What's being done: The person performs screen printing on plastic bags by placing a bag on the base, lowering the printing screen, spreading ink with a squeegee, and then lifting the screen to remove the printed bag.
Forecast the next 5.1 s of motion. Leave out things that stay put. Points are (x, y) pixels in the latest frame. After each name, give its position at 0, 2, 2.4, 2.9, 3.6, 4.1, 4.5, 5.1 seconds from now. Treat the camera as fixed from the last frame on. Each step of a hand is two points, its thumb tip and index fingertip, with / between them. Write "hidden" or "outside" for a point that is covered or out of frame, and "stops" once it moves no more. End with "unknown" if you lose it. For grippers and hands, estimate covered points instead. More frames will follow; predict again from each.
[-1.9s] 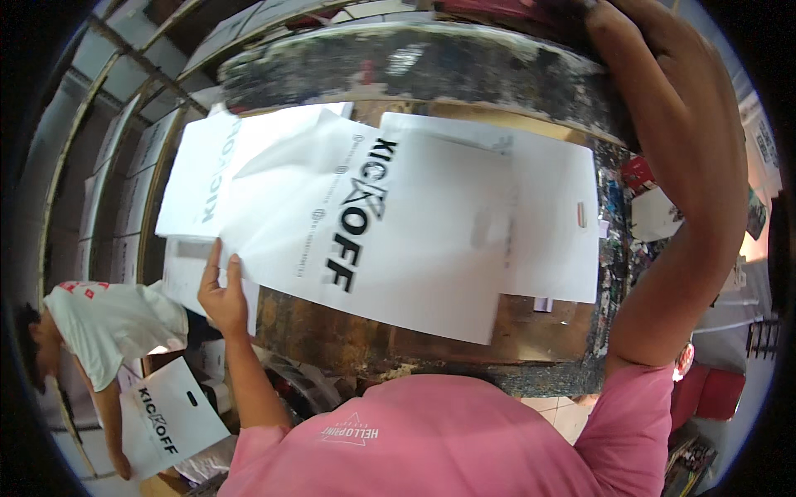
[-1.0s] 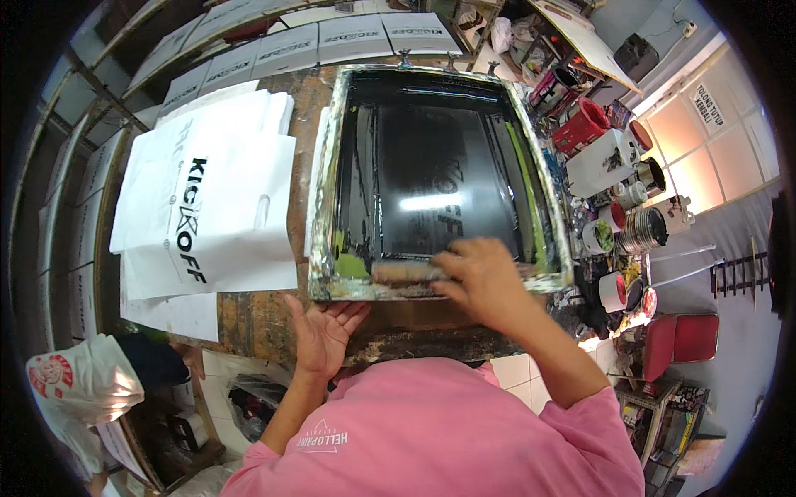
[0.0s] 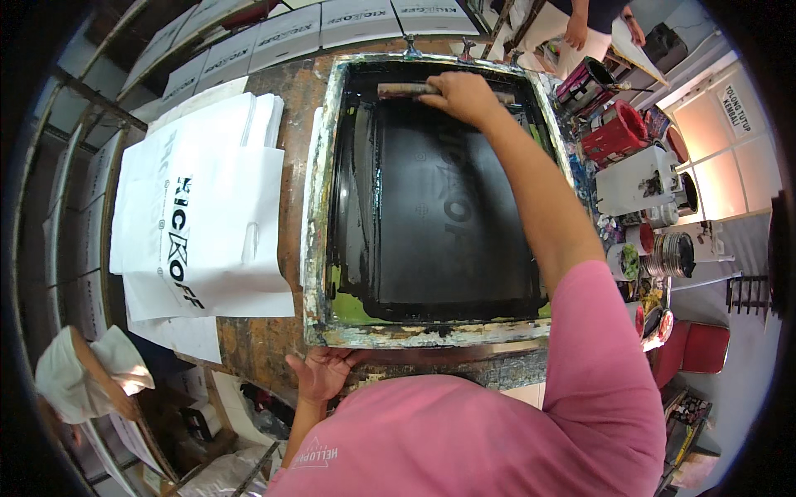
wooden screen printing frame: (442, 193) (371, 80) (449, 170) (441, 192) (441, 192) (456, 208) (435, 147) (370, 36)
wooden squeegee: (445, 93) (485, 14) (475, 184) (448, 266) (445, 104) (467, 317) (476, 125) (486, 40)
white KICKOFF plastic bag: hidden (235, 248) (201, 233) stops
white KICKOFF plastic bag: hidden (417, 332) (417, 332) (417, 332) (417, 332) (417, 332) (417, 332) (436, 191)
left hand: (280, 358)/(334, 331) (133, 289)/(117, 264) (198, 326)/(227, 265) (285, 339)/(338, 324) (277, 349)/(325, 342) (255, 349)/(316, 331) (373, 293)/(324, 243) (327, 235)/(299, 205)
right hand: (422, 101)/(436, 90) (558, 26)/outside (489, 225)/(528, 159) (432, 286)/(434, 258) (422, 111)/(435, 99) (447, 321)/(472, 297) (524, 157)/(559, 78) outside

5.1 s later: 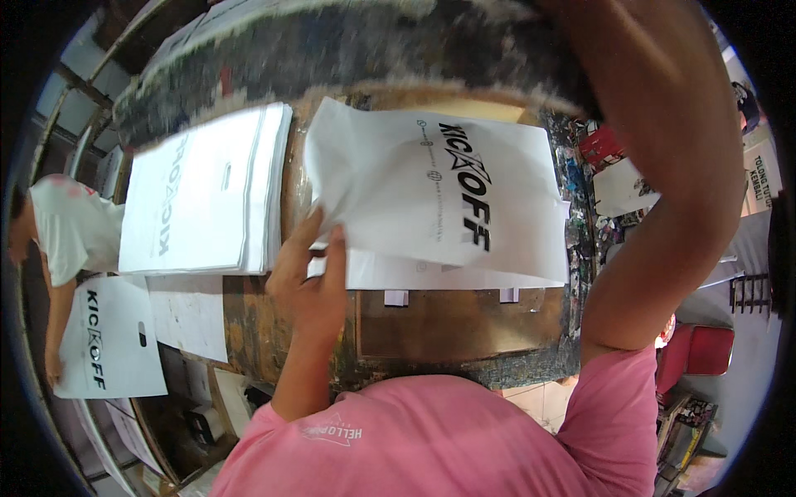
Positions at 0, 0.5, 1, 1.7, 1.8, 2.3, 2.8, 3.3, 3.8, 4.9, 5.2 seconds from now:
wooden screen printing frame: (373, 50) (376, 74) (434, 188) (442, 196) (442, 196) (442, 196) (454, 188) (417, 102) (360, 50) (436, 196) (436, 196)
wooden squeegee: (469, 52) (473, 9) (463, 287) (444, 141) (445, 117) (452, 146) (466, 263) (462, 27) hidden (452, 316) (448, 207)
white KICKOFF plastic bag: (435, 193) (262, 243) (213, 237) (213, 237) (213, 237) (213, 237) (213, 237) (213, 237) (213, 237) hidden hidden
white KICKOFF plastic bag: (435, 273) (435, 273) (435, 273) (435, 273) (435, 273) (435, 273) (435, 273) (435, 273) (387, 210) (208, 246) (208, 246)
left hand: (334, 235)/(308, 207) (147, 279)/(135, 260) (241, 347)/(312, 295) (292, 346)/(338, 324) (289, 349)/(339, 324) (279, 347)/(333, 337) (225, 352)/(293, 308) (390, 302)/(342, 257) (258, 256)/(238, 230) (295, 326)/(348, 314) (293, 348)/(344, 337)
right hand: outside (530, 16)/outside (458, 301)/(470, 251) (427, 154)/(435, 138) (426, 125)/(435, 113) (431, 157)/(444, 143) (463, 283)/(498, 260) (548, 27)/(567, 55) outside (442, 335)/(444, 307) (437, 224)/(440, 202)

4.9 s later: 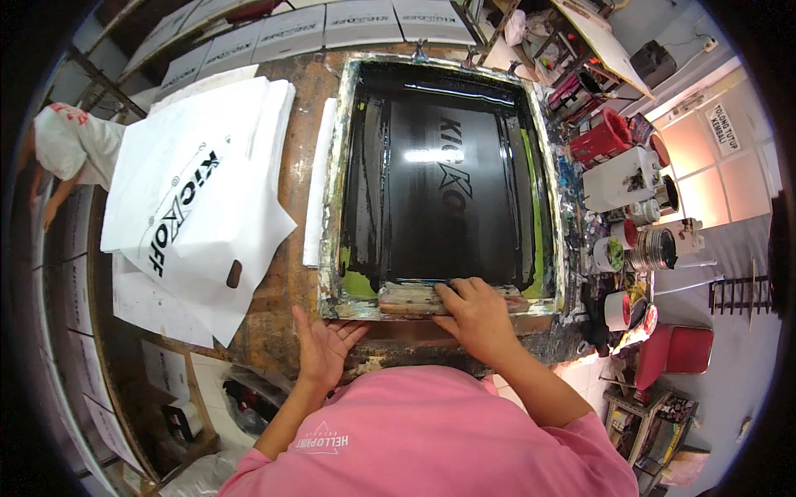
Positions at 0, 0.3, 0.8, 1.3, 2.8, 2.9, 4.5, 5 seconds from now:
wooden screen printing frame: (438, 180) (438, 180) (438, 180) (453, 190) (391, 49) (390, 34) hidden (463, 187)
wooden squeegee: (450, 298) (447, 193) (448, 95) (461, 287) hidden hidden hidden (474, 274)
white KICKOFF plastic bag: hidden hidden hidden hidden (441, 188) (392, 190) (153, 343) (153, 343)
left hand: (290, 307)/(343, 297) (287, 331)/(338, 322) (277, 332)/(332, 313) (283, 319)/(331, 315) (314, 206)/(301, 180) (252, 214)/(239, 188) (395, 315)/(364, 251) (220, 319)/(318, 274)
right hand: (441, 317)/(443, 289) (435, 209)/(439, 187) (430, 101)/(438, 90) (442, 295)/(459, 272) (578, 0)/(575, 52) (581, 3)/(581, 42) unknown

